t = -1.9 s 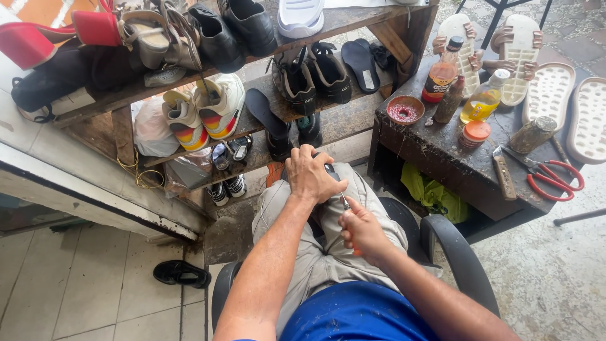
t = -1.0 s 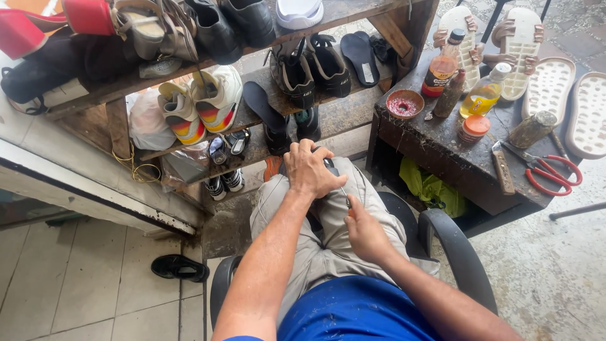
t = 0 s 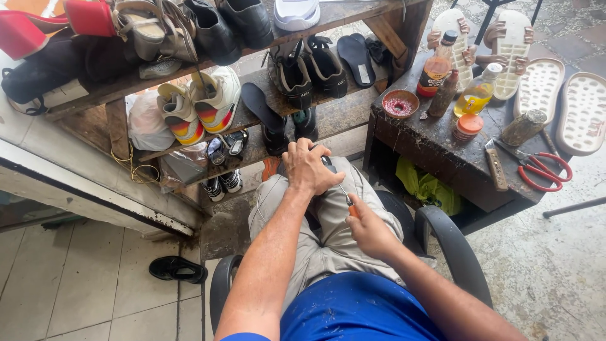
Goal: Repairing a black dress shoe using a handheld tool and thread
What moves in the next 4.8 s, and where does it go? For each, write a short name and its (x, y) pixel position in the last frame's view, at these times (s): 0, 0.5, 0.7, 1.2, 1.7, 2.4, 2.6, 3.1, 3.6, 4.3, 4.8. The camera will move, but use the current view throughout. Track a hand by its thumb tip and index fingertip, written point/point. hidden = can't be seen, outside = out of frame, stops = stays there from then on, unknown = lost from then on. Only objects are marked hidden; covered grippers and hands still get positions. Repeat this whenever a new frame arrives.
glossy black dress shoe: (327, 165) (327, 165) (327, 166) (306, 184) (299, 184) (294, 203) (295, 204) (324, 227) (324, 229) (316, 229) (325, 228)
orange-handled stitching awl: (353, 209) (352, 205) (352, 206) (390, 243) (381, 242) (365, 250) stops
thin black thread: hidden hidden hidden hidden hidden (324, 219) (324, 209) (370, 236) (373, 228) (263, 271) (396, 235)
left hand: (343, 173)/(328, 158) (344, 174)/(329, 159) (343, 175)/(328, 159) (317, 161)/(299, 148) (314, 179)/(290, 165) (310, 213)/(277, 193) (295, 208)/(279, 199) (336, 249)/(320, 236) (332, 269)/(311, 237) (191, 275)/(180, 278) (242, 274)/(225, 253)
right hand: (353, 220)/(351, 194) (356, 224)/(352, 198) (357, 224)/(352, 199) (381, 257)/(375, 228) (384, 259)/(378, 240) (324, 235)/(328, 211) (337, 218)/(331, 221) (415, 218)/(426, 236) (422, 245)/(420, 219) (329, 261)/(342, 239) (456, 223)/(447, 210)

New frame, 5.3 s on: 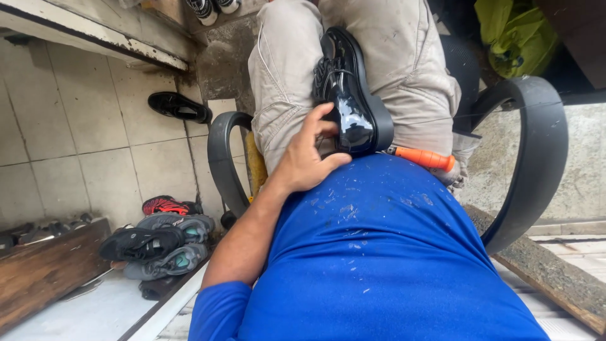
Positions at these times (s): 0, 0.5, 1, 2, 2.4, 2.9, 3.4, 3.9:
glossy black dress shoe: (351, 95) (347, 92) (322, 102) (325, 108) (325, 109) (326, 108) (330, 109) (331, 110)
orange-handled stitching awl: (418, 157) (414, 154) (414, 181) (395, 178) (391, 178) (395, 172) (383, 166) (365, 156)
thin black thread: (445, 118) (391, 113) stops
left hand: (349, 160)/(328, 104) (350, 149)/(355, 115) (299, 165)/(292, 140) (297, 167)/(293, 141) (297, 167)/(292, 141) (331, 168)/(308, 141) (332, 164)/(309, 141) (327, 164)/(305, 142)
right hand: (546, 169)/(553, 141) (425, 164)/(421, 154) (421, 199)/(417, 175) (404, 196)/(396, 171) (404, 192)/(392, 166) (421, 184)/(403, 164) (411, 182)/(396, 166) (404, 173)/(390, 161)

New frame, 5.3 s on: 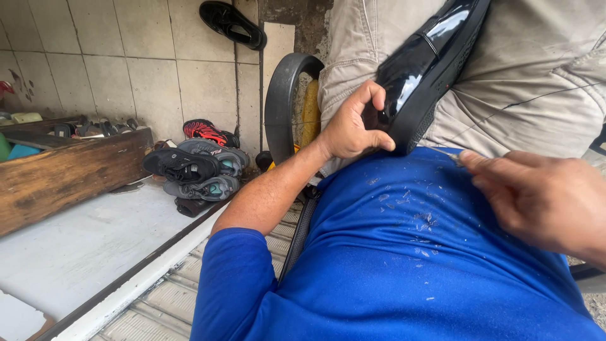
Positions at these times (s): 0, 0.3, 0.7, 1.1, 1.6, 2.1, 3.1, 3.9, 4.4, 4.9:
glossy black dress shoe: (429, 76) (431, 74) (431, 75) (433, 70) (433, 71) (432, 67) (429, 63) (430, 61) (438, 63) (433, 60)
orange-handled stitching awl: (471, 165) (483, 170) (476, 164) (498, 176) (485, 171) (481, 161) (456, 153) (451, 152) (517, 166) (500, 146)
left hand: (396, 144)/(377, 110) (398, 145)/(378, 111) (398, 144)/(378, 109) (403, 145)/(383, 110) (403, 144)/(380, 110) (399, 139)/(378, 107) (393, 137)/(372, 105) (395, 138)/(374, 105) (430, 145)/(413, 81) (417, 140)/(398, 81)
right hand: (479, 179)/(462, 161) (476, 179)/(461, 156) (474, 162)/(458, 152) (496, 192)/(486, 151) (482, 181)/(468, 161) (482, 182)/(459, 151) (466, 175)/(448, 152) (455, 171)/(440, 150) (519, 163)/(487, 149) (518, 166)/(473, 141)

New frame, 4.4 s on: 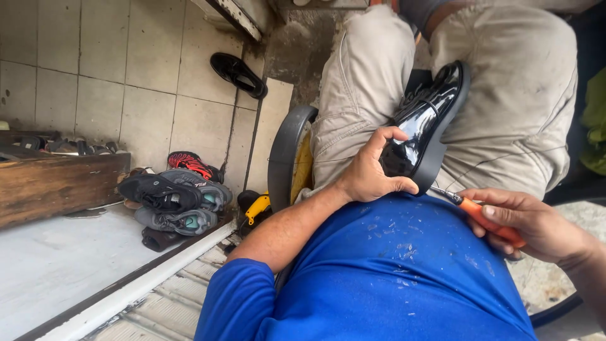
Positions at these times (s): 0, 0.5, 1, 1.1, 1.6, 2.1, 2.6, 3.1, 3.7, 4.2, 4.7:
glossy black dress shoe: (424, 127) (420, 125) (416, 122) (416, 123) (422, 122) (440, 127) (445, 126) (443, 128) (467, 117) (476, 121) (476, 121)
orange-handled stitching awl: (482, 216) (469, 198) (454, 195) (440, 195) (440, 189) hidden hidden hidden (605, 194) hidden hidden
thin black thread: (492, 163) (492, 163) (492, 163) (492, 163) (492, 163) (492, 163) hidden hidden hidden hidden (430, 153)
left hand: (416, 190)/(403, 138) (405, 186)/(390, 138) (397, 183)/(386, 135) (395, 184)/(387, 135) (409, 183)/(391, 137) (436, 193)/(416, 136) (446, 190)/(423, 133) (447, 185)/(421, 131) (484, 158)/(450, 103) (415, 181)/(422, 135) (329, 123)/(337, 127)
right hand: (484, 213)/(458, 201) (483, 216)/(449, 191) (463, 219)/(435, 191) (451, 214)/(432, 192) (440, 203)/(442, 181) (446, 189)/(453, 199) (465, 186)/(461, 189) (461, 182)/(459, 186) (499, 159)/(505, 163) (527, 162)/(528, 173) (518, 160)/(516, 168)

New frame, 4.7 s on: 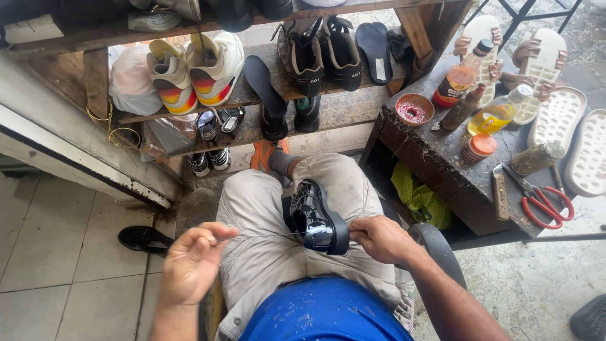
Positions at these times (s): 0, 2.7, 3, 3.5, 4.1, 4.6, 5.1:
left hand: (206, 243)/(213, 244) (264, 271)/(271, 244) (320, 261)/(324, 246) (322, 261)/(316, 239) (330, 259)/(321, 234) (332, 266)/(331, 252) (330, 269)/(331, 255)
right hand: (352, 235)/(356, 241) (354, 241)/(349, 239) (354, 245)/(351, 244) (356, 242)/(352, 244) (358, 244)/(362, 248) (359, 245)/(358, 253) (360, 247)/(358, 256)

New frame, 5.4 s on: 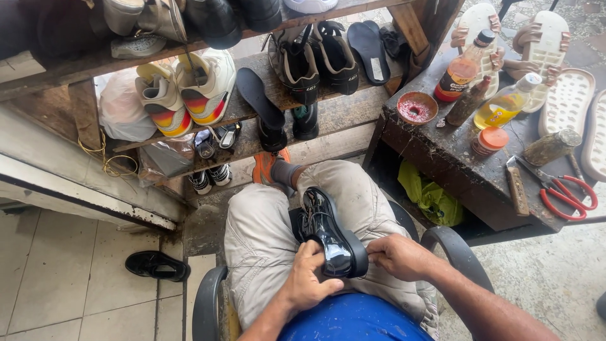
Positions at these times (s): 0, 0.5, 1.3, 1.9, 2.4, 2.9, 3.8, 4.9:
glossy black dress shoe: (330, 233) (331, 236) (329, 236) (323, 233) (323, 230) (325, 229) (318, 221) (314, 227)
thin black thread: hidden hidden hidden (331, 285) (332, 281) (365, 268) hidden hidden
left hand: (341, 285)/(337, 262) (331, 300)/(340, 275) (335, 313)/(328, 295) (332, 313)/(343, 286) (336, 314)/(337, 285) (334, 309)/(312, 285) (321, 264)/(311, 257) (311, 255)/(292, 245)
right hand: (371, 258)/(376, 267) (373, 260)/(371, 267) (373, 263)/(367, 266) (373, 266)/(366, 265) (373, 259)/(365, 259) (376, 249)/(369, 248) (360, 229)/(354, 224) (341, 246)/(350, 242)

